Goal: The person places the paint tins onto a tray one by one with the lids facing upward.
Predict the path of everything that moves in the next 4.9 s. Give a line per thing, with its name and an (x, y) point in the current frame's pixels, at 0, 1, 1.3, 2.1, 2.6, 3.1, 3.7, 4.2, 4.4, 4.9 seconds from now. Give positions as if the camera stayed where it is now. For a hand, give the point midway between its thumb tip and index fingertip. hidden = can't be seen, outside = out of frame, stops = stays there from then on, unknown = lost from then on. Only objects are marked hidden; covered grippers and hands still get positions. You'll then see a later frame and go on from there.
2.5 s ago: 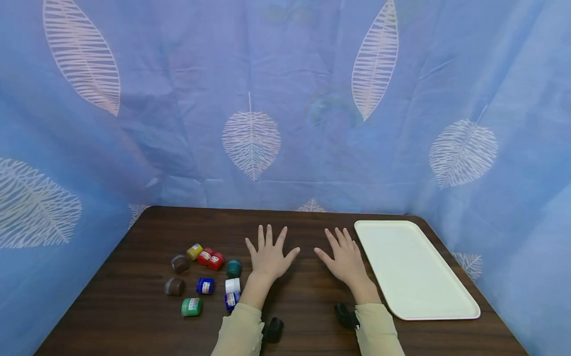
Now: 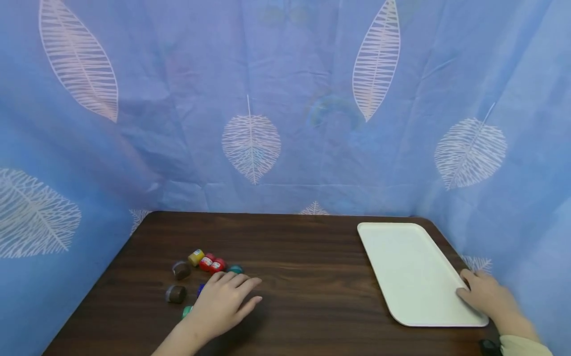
white rectangular tray: (417, 270) (361, 262) (352, 260) stops
blue paint tin: (234, 308) (234, 308) (234, 308) (235, 308) (240, 304) (258, 285) (293, 262) (324, 247) (331, 240) (344, 223)
left hand: (268, 290) (253, 288) (245, 300) (245, 309) (249, 305) (267, 285) (302, 262) (333, 248) (340, 242) (354, 224)
right hand: (466, 286) (412, 276) (403, 276) stops

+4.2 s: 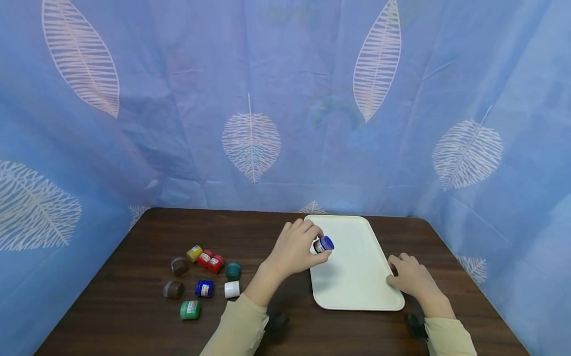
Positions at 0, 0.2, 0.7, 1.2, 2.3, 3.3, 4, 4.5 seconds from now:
blue paint tin: (323, 245) (330, 239) (343, 222) (349, 214) (354, 228) stops
left hand: (331, 246) (339, 240) (353, 223) (357, 216) (362, 227) (355, 221) (349, 218) (324, 235)

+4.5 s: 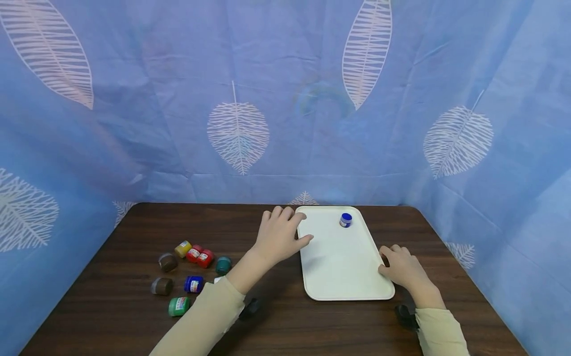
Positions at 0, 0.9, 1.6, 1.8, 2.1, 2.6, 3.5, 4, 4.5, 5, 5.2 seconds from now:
white paint tin: (219, 281) (219, 281) (219, 281) (219, 281) (224, 283) (225, 281) (246, 266) (267, 252) (293, 240) (310, 233) (315, 232)
left hand: (315, 228) (254, 265) (236, 282) (234, 284) (234, 285) (235, 282) (255, 268) (277, 252) (301, 242) (319, 233) (324, 231)

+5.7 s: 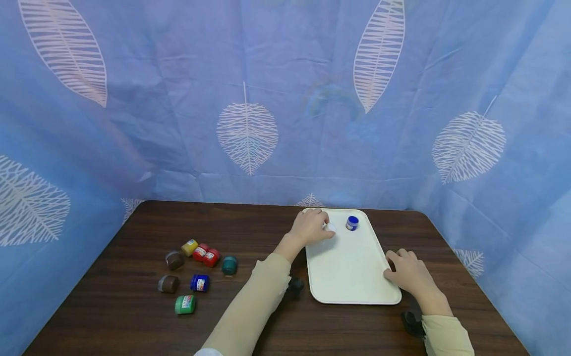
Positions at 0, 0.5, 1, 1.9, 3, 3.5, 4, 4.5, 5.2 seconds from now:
white paint tin: (327, 226) (336, 220) stops
left hand: (338, 229) (345, 222) (341, 222) (342, 216) (323, 224) (299, 233) (268, 243) (245, 248) (242, 259)

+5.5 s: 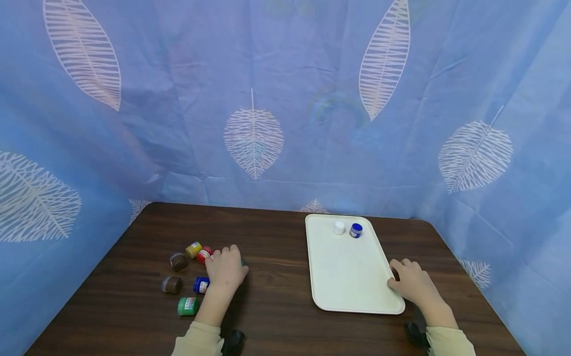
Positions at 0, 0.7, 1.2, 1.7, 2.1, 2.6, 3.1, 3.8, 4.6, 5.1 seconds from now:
dark green paint tin: (241, 262) (256, 252) (274, 242) (290, 234) (309, 231) (317, 227) stops
left hand: (248, 259) (266, 252) (283, 240) (299, 234) (316, 230) (325, 225) (327, 221) (330, 222) (327, 220) (319, 225)

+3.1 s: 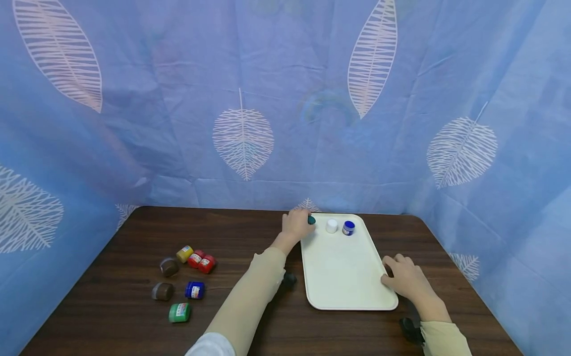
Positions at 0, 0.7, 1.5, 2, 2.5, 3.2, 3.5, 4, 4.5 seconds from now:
left hand: (319, 219) (322, 221) (320, 219) (311, 224) (293, 235) (256, 247) (241, 249) (221, 256) (220, 261)

